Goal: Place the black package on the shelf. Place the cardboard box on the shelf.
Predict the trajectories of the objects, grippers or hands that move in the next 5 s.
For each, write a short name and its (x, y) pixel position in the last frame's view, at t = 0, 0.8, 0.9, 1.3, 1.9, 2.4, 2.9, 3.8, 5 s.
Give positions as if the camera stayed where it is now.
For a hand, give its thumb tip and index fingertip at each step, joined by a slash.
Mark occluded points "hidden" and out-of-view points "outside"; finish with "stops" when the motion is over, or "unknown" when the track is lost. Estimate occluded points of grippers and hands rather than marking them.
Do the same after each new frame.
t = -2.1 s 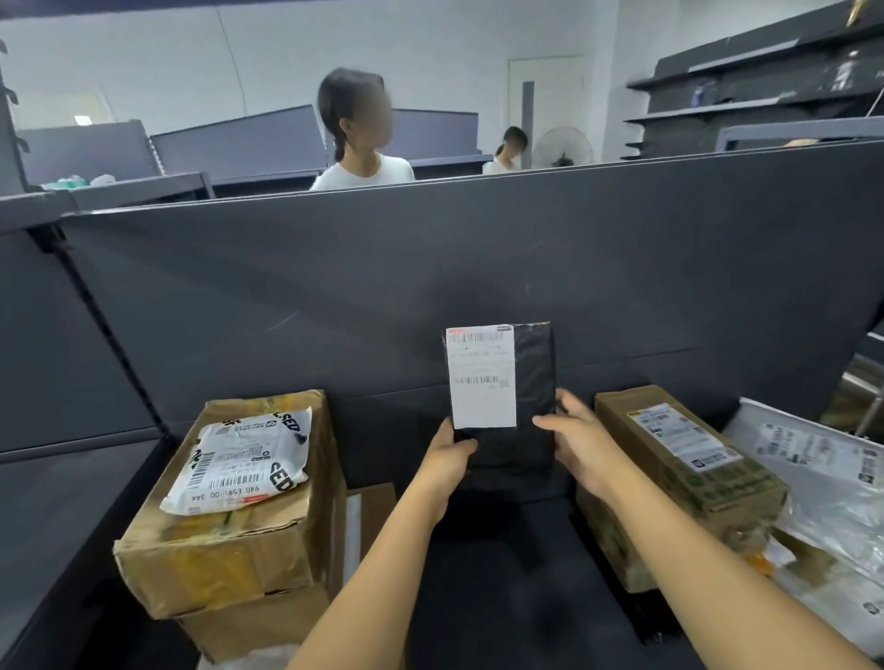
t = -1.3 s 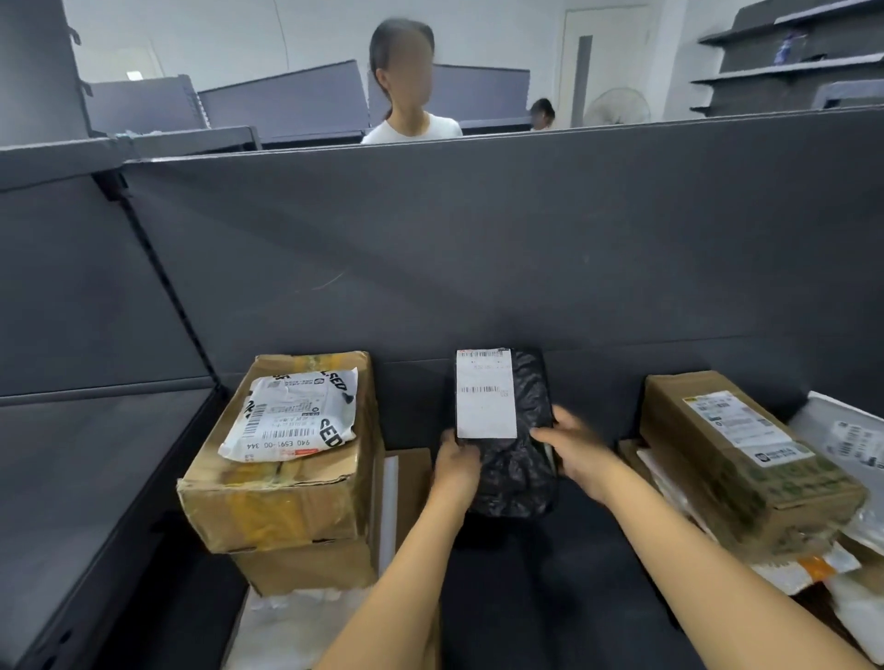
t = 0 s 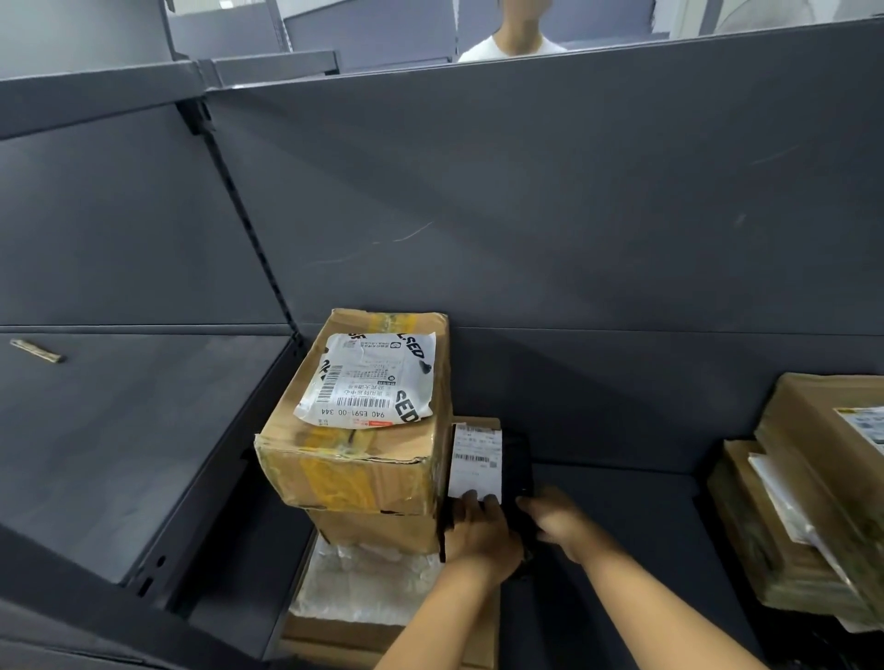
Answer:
black plastic package with white label: (489, 490) (541, 507) stops
long cardboard box with green print: (840, 463) (840, 463) (840, 463) (840, 463) (872, 490) (831, 471) (776, 456) (690, 480) (589, 506)
left hand: (506, 525)/(490, 499) (541, 517)/(528, 477) (543, 515)/(530, 476) (577, 482)/(578, 477) (861, 513)/(809, 489) (865, 484)/(810, 462) (743, 450)/(774, 471) (681, 416)/(706, 451) (564, 481)/(565, 477)
right hand: (518, 504)/(510, 501) (568, 519)/(559, 515) (568, 522)/(558, 527) (597, 477)/(586, 488) (880, 538)/outside (835, 521)/outside (816, 487)/outside (753, 443)/(704, 461) (606, 495)/(596, 470)

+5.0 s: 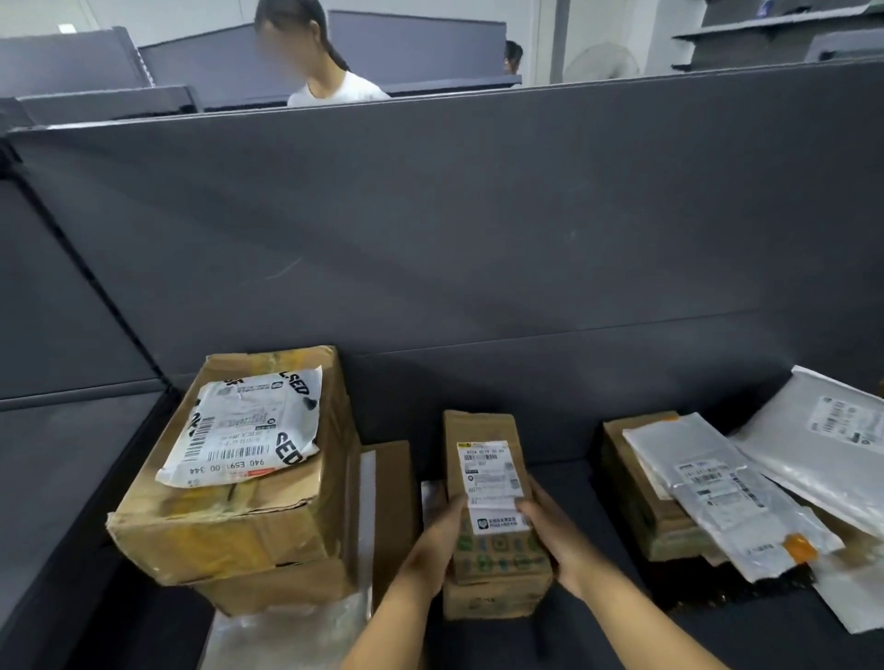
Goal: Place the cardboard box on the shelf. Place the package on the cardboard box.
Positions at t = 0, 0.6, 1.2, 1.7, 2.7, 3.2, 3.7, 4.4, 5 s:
long cardboard box with green print: (493, 508) (456, 513) (452, 494) stops
small white mailer with orange tape: (729, 493) (729, 493) (710, 480) (714, 490) (675, 454) (651, 458) (669, 379) (663, 393) (630, 403)
left hand: (467, 489)/(471, 485) (461, 528)/(428, 485) (663, 507)/(624, 450) (674, 495)/(639, 440) (596, 451)/(590, 429) (574, 398)/(605, 368) (619, 420)/(630, 412) (604, 412)/(626, 402) (597, 399)/(610, 392)
right hand: (504, 494)/(493, 473) (468, 517)/(459, 482) (717, 513)/(743, 482) (764, 560)/(756, 539) (784, 488)/(792, 462) (696, 535)/(683, 507) (669, 463)/(668, 438) (698, 421)/(695, 400) (653, 429)/(634, 418)

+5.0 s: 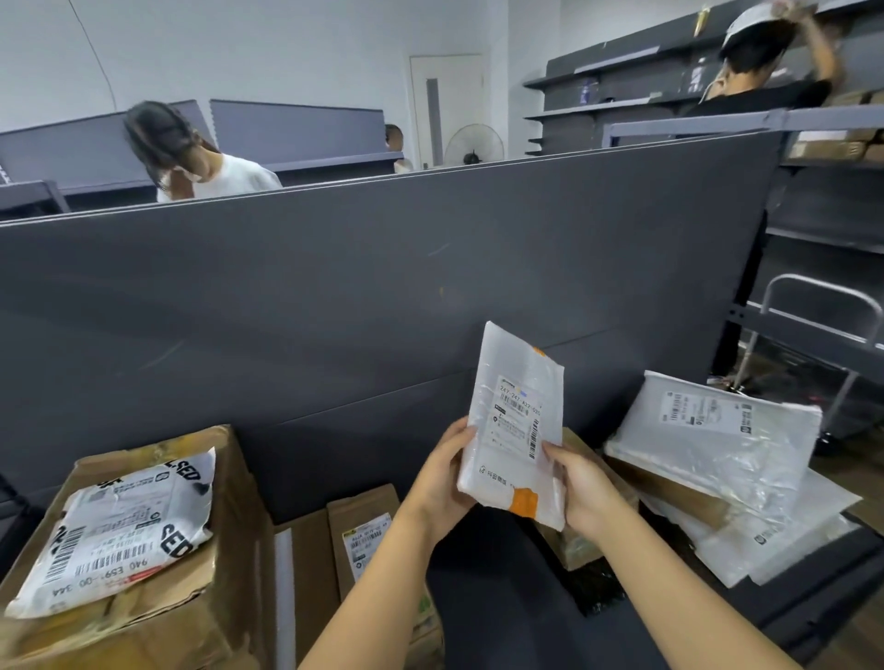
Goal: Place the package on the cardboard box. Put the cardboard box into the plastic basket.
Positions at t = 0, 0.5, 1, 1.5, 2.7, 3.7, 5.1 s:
small white mailer with orange tape: (515, 426) (504, 442) (423, 520) (340, 579) (325, 561) stops
taped cardboard box with two handwritten characters: (583, 511) (583, 511) (583, 511) (583, 511) (583, 511) (539, 442) (498, 408)
left hand: (480, 427)/(493, 419) (457, 458)/(480, 444) (396, 536)/(375, 493) (313, 599)/(296, 579) (541, 481)/(500, 452) (490, 503)/(475, 486) (443, 411)/(449, 401)
right hand: (536, 445)/(521, 438) (527, 458)/(518, 448) (443, 516)/(436, 499) (356, 596)/(352, 550) (551, 520)/(608, 457) (545, 532)/(572, 465) (562, 427)/(570, 393)

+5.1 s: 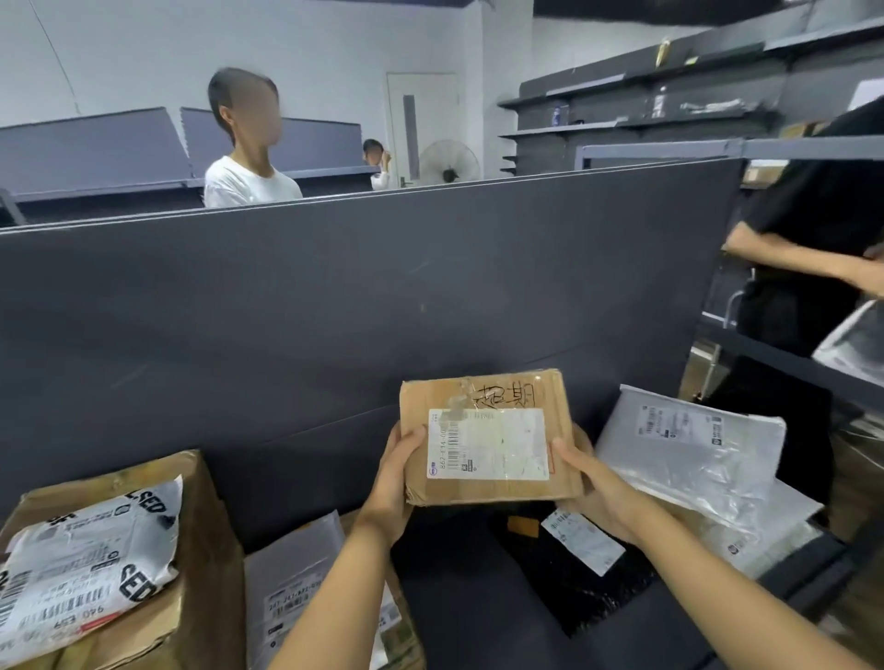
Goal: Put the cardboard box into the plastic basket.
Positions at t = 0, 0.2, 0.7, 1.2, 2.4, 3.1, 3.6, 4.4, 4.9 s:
taped cardboard box with two handwritten characters: (488, 437) (480, 427) (483, 422) (490, 417) outside outside outside outside outside
left hand: (425, 431)/(431, 420) (409, 423)/(421, 414) (371, 405)/(433, 408) (390, 408)/(434, 405) (787, 613)/(760, 583) outside outside outside outside
right hand: (546, 446)/(551, 410) (537, 440)/(532, 395) (528, 420)/(525, 327) (548, 396)/(535, 380) outside outside outside outside outside

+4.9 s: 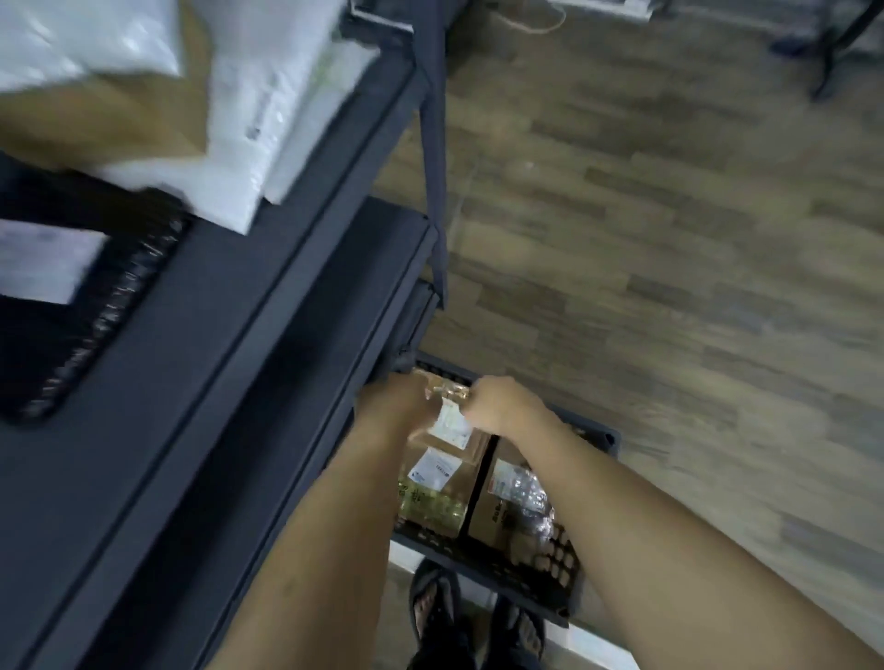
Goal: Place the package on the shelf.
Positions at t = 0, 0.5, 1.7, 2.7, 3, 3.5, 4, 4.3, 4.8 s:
large white bubble mailer: (83, 39) (83, 39) outside hidden hidden hidden outside outside outside
left hand: (435, 385)/(424, 390) outside outside unknown
right hand: (469, 406)/(478, 421) (5, 75)/(37, 101) outside unknown

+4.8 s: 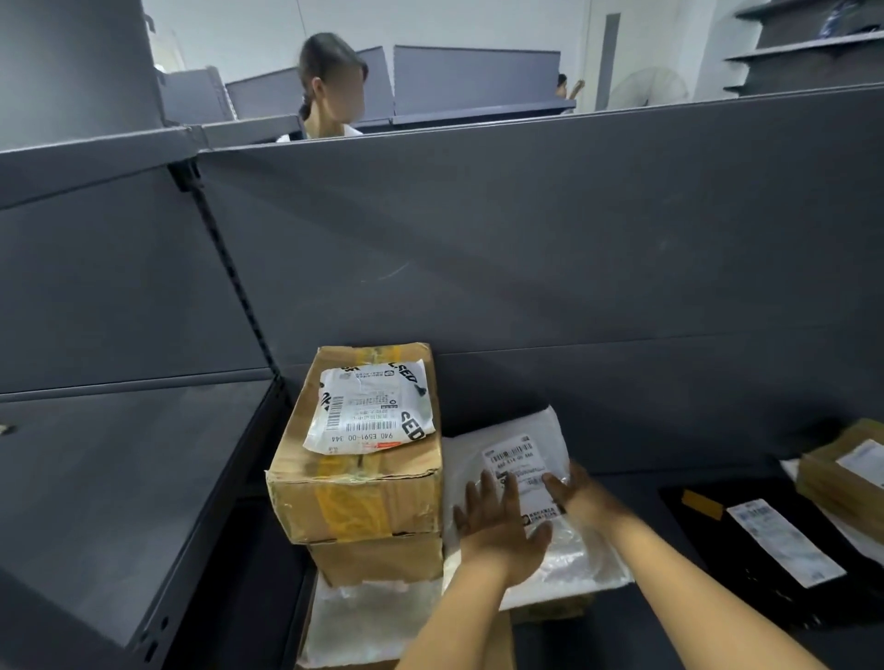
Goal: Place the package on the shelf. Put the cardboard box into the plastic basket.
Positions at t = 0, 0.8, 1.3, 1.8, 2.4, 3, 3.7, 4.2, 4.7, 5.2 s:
large white bubble mailer: (525, 508) (503, 485) stops
cardboard box with four handwritten characters: (849, 477) (849, 477) (849, 477) (849, 477) outside (877, 472) (607, 390) (556, 371) (572, 376) (649, 389)
left hand: (543, 519)/(504, 471) (602, 465)/(566, 427) outside/(844, 493) (852, 467)/(809, 457) (836, 475)/(827, 472) (820, 454)/(803, 442) (592, 423)/(547, 403) (491, 358)/(480, 370) (503, 408)/(522, 401) (576, 418)/(571, 379)
right hand: (540, 471)/(542, 468) (611, 452)/(613, 436) outside outside outside outside (707, 417)/(704, 386) (668, 361)/(646, 361) (669, 367)/(678, 379) (741, 455)/(750, 431)

